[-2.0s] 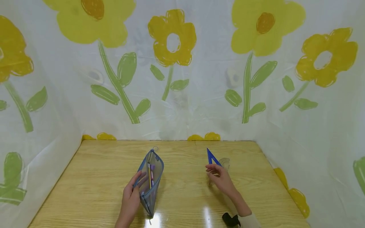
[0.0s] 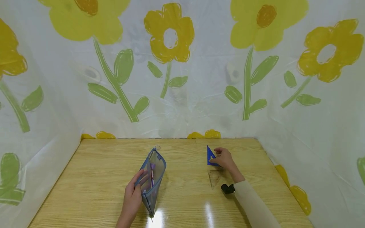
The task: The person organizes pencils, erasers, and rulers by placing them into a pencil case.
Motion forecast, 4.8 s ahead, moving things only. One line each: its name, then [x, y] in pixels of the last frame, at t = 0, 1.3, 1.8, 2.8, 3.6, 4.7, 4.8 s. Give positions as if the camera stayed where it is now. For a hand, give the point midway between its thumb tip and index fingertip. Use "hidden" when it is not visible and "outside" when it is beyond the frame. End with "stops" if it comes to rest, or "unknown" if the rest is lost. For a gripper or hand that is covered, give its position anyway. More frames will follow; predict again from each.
clear plastic protractor: hidden hidden [222, 172] [230, 184] [222, 183] [189, 171] [185, 167]
right hand: [212, 156] [217, 165] [221, 171] [223, 179] [217, 173] [183, 164] [179, 160]

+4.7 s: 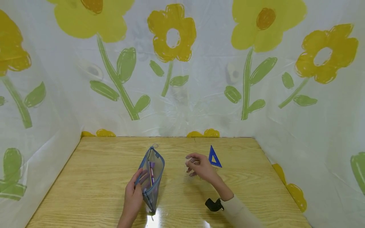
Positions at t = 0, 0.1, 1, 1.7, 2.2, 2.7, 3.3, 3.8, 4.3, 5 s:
clear plastic protractor: [190, 168] [186, 164] [163, 161] [159, 164] [157, 165] hidden hidden hidden hidden hidden
right hand: [184, 161] [179, 158] [157, 157] [155, 160] [154, 161] [154, 159] [164, 161] [182, 161] [203, 155] [214, 153]

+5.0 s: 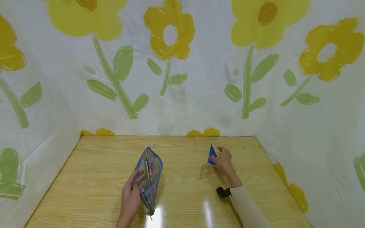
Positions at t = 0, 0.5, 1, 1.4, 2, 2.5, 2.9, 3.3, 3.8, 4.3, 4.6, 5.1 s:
blue triangle ruler: [212, 156] [211, 153] [211, 156] [211, 156] [213, 158] [213, 160] [214, 161] [215, 162] [212, 164] [211, 164] [211, 164] [204, 168]
right hand: [213, 153] [211, 155] [211, 157] [210, 157] [211, 159] [213, 158] [214, 159] [214, 159] [214, 161] [214, 159] [213, 159] [205, 161]

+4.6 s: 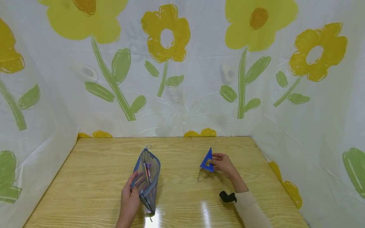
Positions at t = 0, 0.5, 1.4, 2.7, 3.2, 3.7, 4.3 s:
blue triangle ruler: [208, 162] [201, 164] [182, 162] [154, 168] [151, 177] stops
right hand: [210, 158] [202, 160] [183, 157] [155, 161] [159, 162] [177, 169] [197, 170]

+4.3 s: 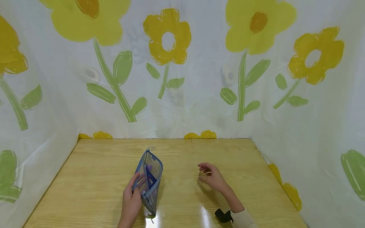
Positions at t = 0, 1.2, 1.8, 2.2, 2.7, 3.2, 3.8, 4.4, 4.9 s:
clear triangle ruler: [202, 175] [201, 175] [197, 176] [194, 177] [194, 178] [195, 176] [197, 170] [187, 166] [174, 160]
right hand: [197, 172] [201, 176] [199, 178] [196, 180] [197, 179] [196, 173] [196, 169] [187, 167] [174, 161]

